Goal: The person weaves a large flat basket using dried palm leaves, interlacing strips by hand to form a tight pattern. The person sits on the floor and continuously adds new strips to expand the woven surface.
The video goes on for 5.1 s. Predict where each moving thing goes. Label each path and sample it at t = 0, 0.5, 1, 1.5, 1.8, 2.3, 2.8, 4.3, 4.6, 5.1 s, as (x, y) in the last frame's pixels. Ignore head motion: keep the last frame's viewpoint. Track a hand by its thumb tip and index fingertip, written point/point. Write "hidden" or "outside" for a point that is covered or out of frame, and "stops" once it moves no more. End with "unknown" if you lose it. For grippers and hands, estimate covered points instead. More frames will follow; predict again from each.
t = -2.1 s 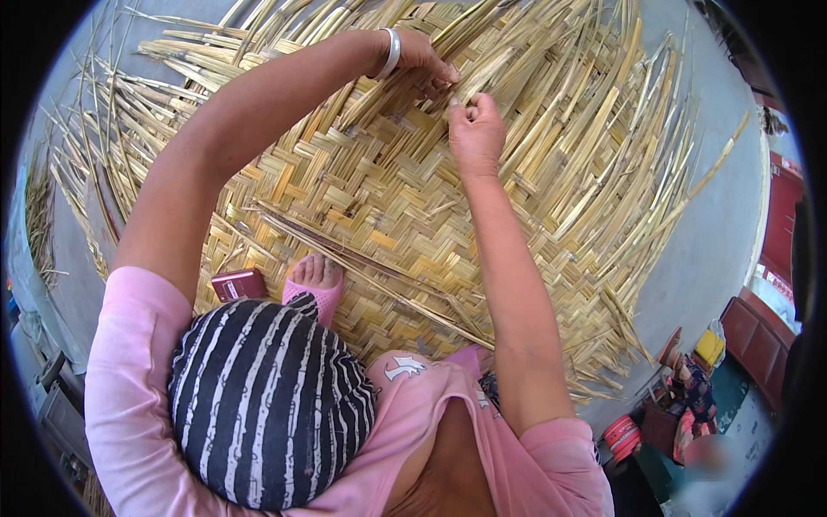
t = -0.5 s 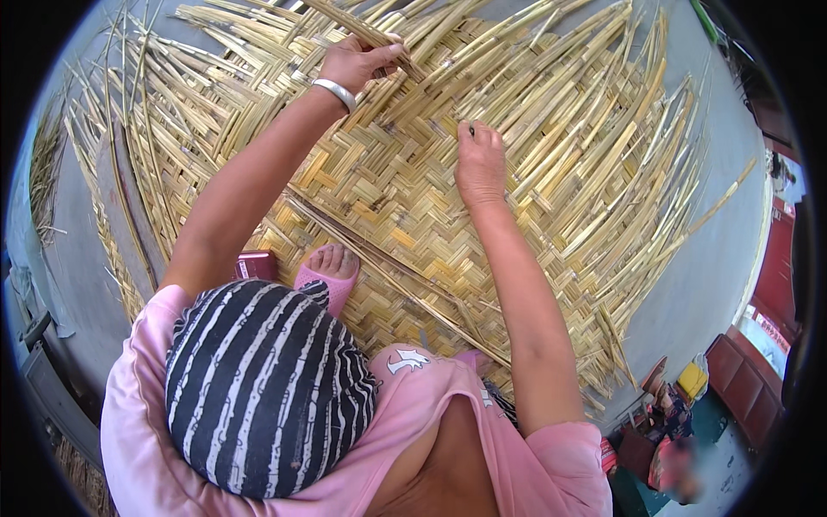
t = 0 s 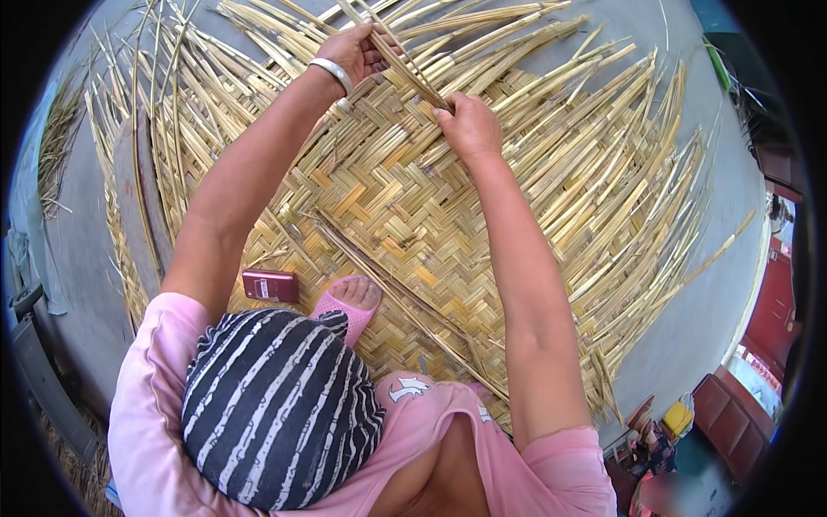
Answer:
pale split palm leaf strip: (403, 62) (500, 55) (497, 56) (494, 57) (516, 71) (512, 68) (471, 47) (414, 85) stops
yellow palm leaf strip: hidden hidden hidden hidden hidden hidden (527, 35) (500, 56) (512, 56) (492, 57)
left hand: (371, 24)/(389, 32) (455, 67)/(452, 51) (450, 68)/(464, 64) (475, 85)/(466, 73) (465, 79)/(462, 71) (461, 74)/(454, 68) (469, 76)/(470, 70) (388, 128)/(384, 121) (398, 134)/(390, 127) (392, 132)/(386, 131)
right hand: (439, 112)/(450, 109) (463, 110)/(471, 125) (462, 118)/(471, 122) (465, 112)/(468, 112) (467, 114)/(473, 111) (469, 122)/(476, 105) (484, 68)/(491, 67) (450, 85)/(463, 84) stops

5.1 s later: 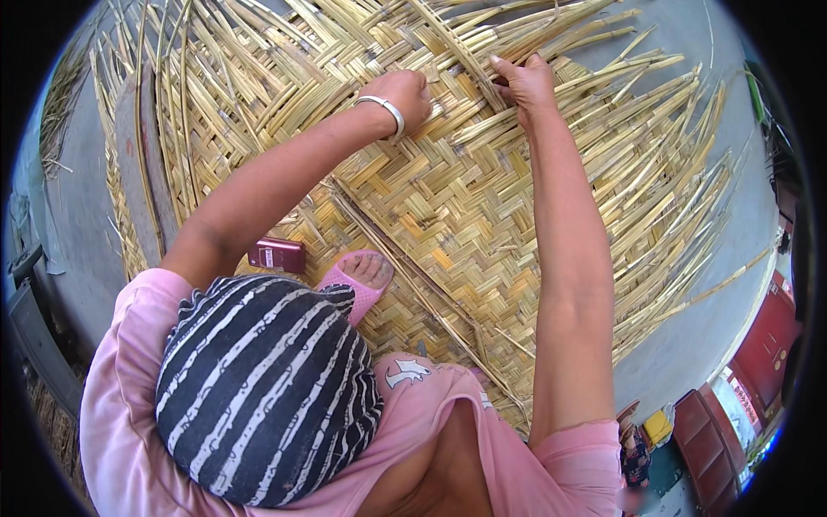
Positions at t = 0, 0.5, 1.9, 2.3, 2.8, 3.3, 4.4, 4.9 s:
pale split palm leaf strip: (459, 49) (459, 49) (459, 49) (459, 49) (459, 49) (459, 49) (484, 31) (554, 45)
yellow palm leaf strip: (543, 39) (561, 45) (550, 48) (535, 42) (534, 42) (530, 43) (560, 40) hidden
left hand: (424, 101)/(417, 99) (426, 107)/(416, 101) (435, 110)/(415, 104) (437, 115)/(413, 112) (423, 106)/(411, 116) (423, 106)/(408, 112) (478, 25)/(486, 26) (515, 48)/(513, 41)
right hand: (492, 57)/(503, 60) (493, 62)/(502, 65) (510, 51)/(518, 56) (494, 54)/(501, 56) (490, 60)/(495, 60) (490, 58)/(496, 62) (485, 90)/(495, 92) (508, 95)/(514, 101)

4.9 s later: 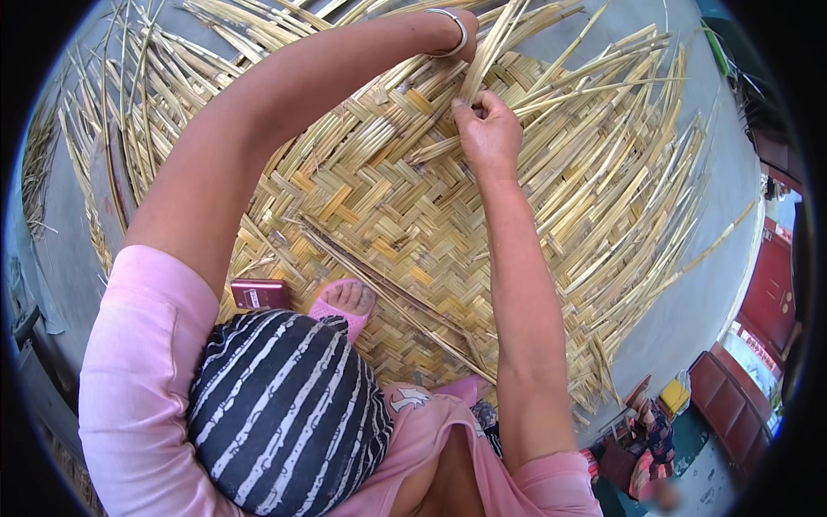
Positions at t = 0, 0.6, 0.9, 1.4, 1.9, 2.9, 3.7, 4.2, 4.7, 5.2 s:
pale split palm leaf strip: (491, 49) (517, 59) (492, 51) (411, 55) (430, 47) (394, 59) (397, 63) (382, 56) (349, 33) (388, 4)
left hand: (462, 54)/(461, 47) (474, 60)/(468, 53) (474, 59)/(473, 51) (420, 44)/(424, 36) (433, 38)/(439, 33) (397, 50)/(398, 43) (394, 52)/(393, 43) (374, 40)/(378, 35) (322, 10)/(329, 6) (376, 10)/(374, 11)
right hand: (459, 105)/(467, 109) (466, 104)/(471, 112) (452, 102)/(459, 98) (449, 100)/(455, 93) (447, 102)/(457, 97) (463, 81)/(476, 80) (447, 118)/(451, 96) (439, 117)/(437, 107) (388, 68)/(400, 60) (392, 58)/(404, 64)

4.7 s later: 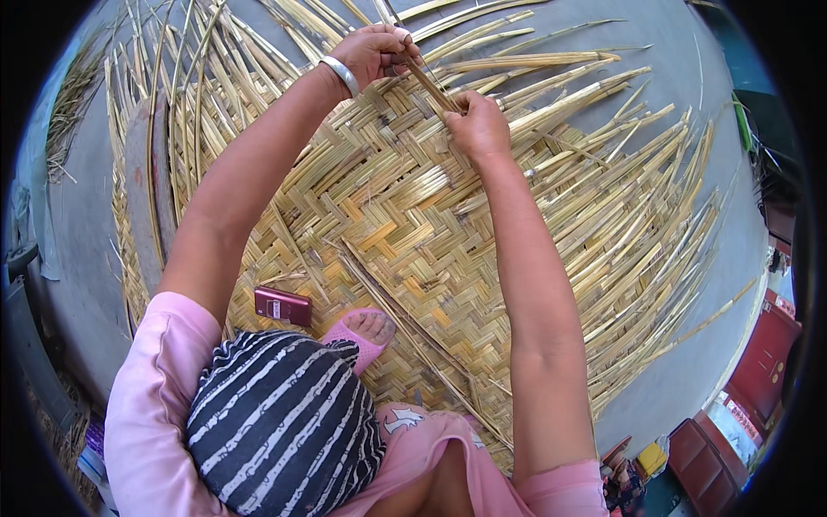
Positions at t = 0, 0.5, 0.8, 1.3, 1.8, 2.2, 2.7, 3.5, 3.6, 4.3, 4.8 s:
pale split palm leaf strip: (420, 74) (461, 54) (529, 58) (542, 69) (546, 79) (468, 34) (454, 48) (436, 25) (430, 28) (410, 36) (398, 47)
long golden palm leaf strip: (523, 62) (523, 62) (523, 62) (549, 42) (551, 36) (550, 31) (516, 58) stops
left hand: (399, 43)/(406, 41) (446, 55)/(444, 55) (469, 85)/(459, 64) (472, 86)/(472, 75) (468, 82)/(472, 74) (469, 78)/(476, 72) (428, 51)/(432, 46) (466, 43)/(452, 24) (464, 40)/(452, 27) (428, 27)/(425, 30) (405, 33)/(397, 36)
right hand: (447, 116)/(460, 109) (454, 107)/(463, 114) (474, 106)/(475, 117) (480, 103)/(476, 123) (481, 105)/(474, 121) (455, 102)/(464, 104) (462, 107)/(473, 100) (460, 112)/(467, 101) (461, 114)/(469, 102) (461, 120)/(467, 107) (452, 135)/(454, 112)

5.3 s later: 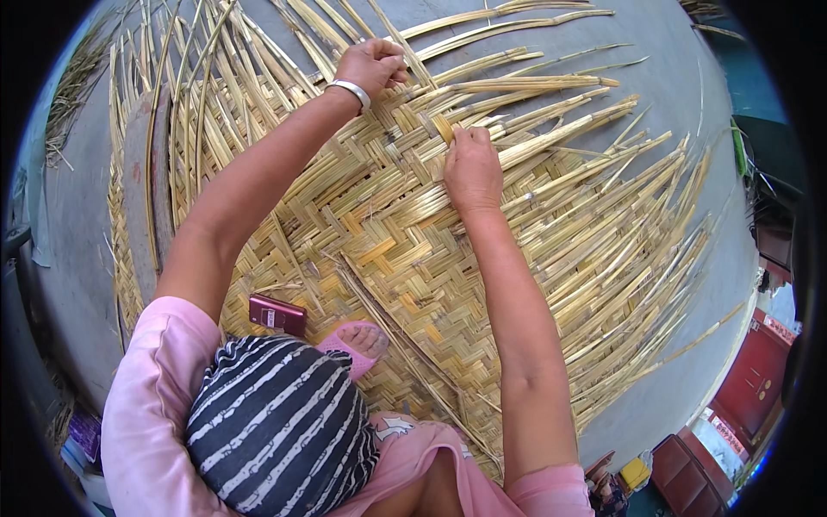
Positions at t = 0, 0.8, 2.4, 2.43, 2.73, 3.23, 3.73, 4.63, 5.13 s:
long golden palm leaf strip: (523, 84) (558, 74) (570, 106) (579, 102) (552, 75) (538, 77) (581, 78) (579, 138) (586, 129)
left hand: (402, 57)/(401, 52) (452, 90)/(448, 85) (463, 78)/(462, 82) (464, 91)/(461, 97) (444, 120)/(438, 126) (421, 126)/(417, 136) (421, 125)/(416, 134) (418, 131)/(412, 133) (390, 127)/(392, 134)
right hand: (455, 146)/(459, 133) (515, 66)/(514, 73) (510, 88)/(508, 89) (508, 89)/(507, 90) (456, 105)/(461, 118) (451, 103)/(451, 115) (425, 119)/(430, 120) (450, 125)/(442, 129) (453, 99)/(442, 103)

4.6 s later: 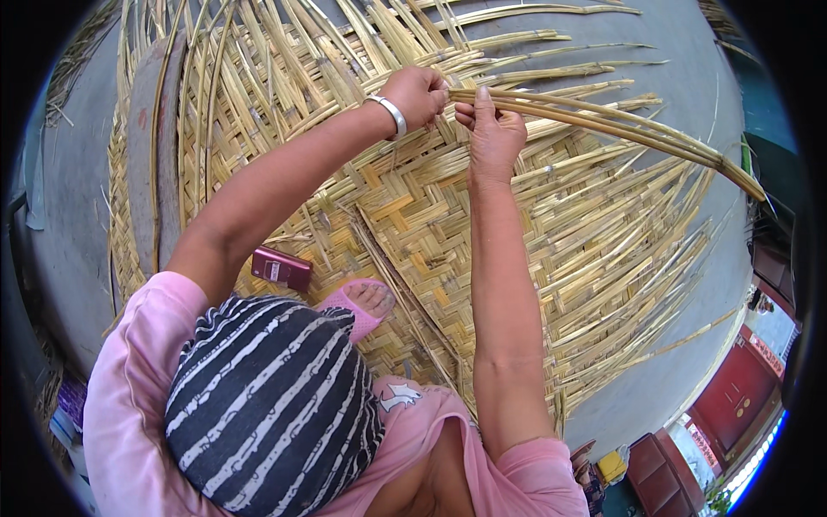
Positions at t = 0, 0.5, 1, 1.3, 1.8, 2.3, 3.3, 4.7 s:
long golden palm leaf strip: (607, 120) (618, 111) (587, 94) (589, 81) (525, 34) (533, 32) (527, 44) (543, 46)
dark olive palm leaf strip: hidden hidden hidden hidden hidden hidden (588, 53) (577, 66)
left hand: (449, 93)/(442, 94) (422, 85)/(423, 92) (405, 54)/(410, 50) (412, 48)/(414, 38) (415, 53)/(410, 40) (413, 52)/(413, 43) (445, 71)/(427, 49) (493, 81)/(495, 70)
right hand: (485, 89)/(475, 93) (492, 64)/(480, 67) (477, 64)/(469, 72) (471, 63)/(464, 71) (452, 56)/(455, 68) (496, 35)/(504, 47) (492, 44)/(495, 56) (545, 69)/(547, 73)

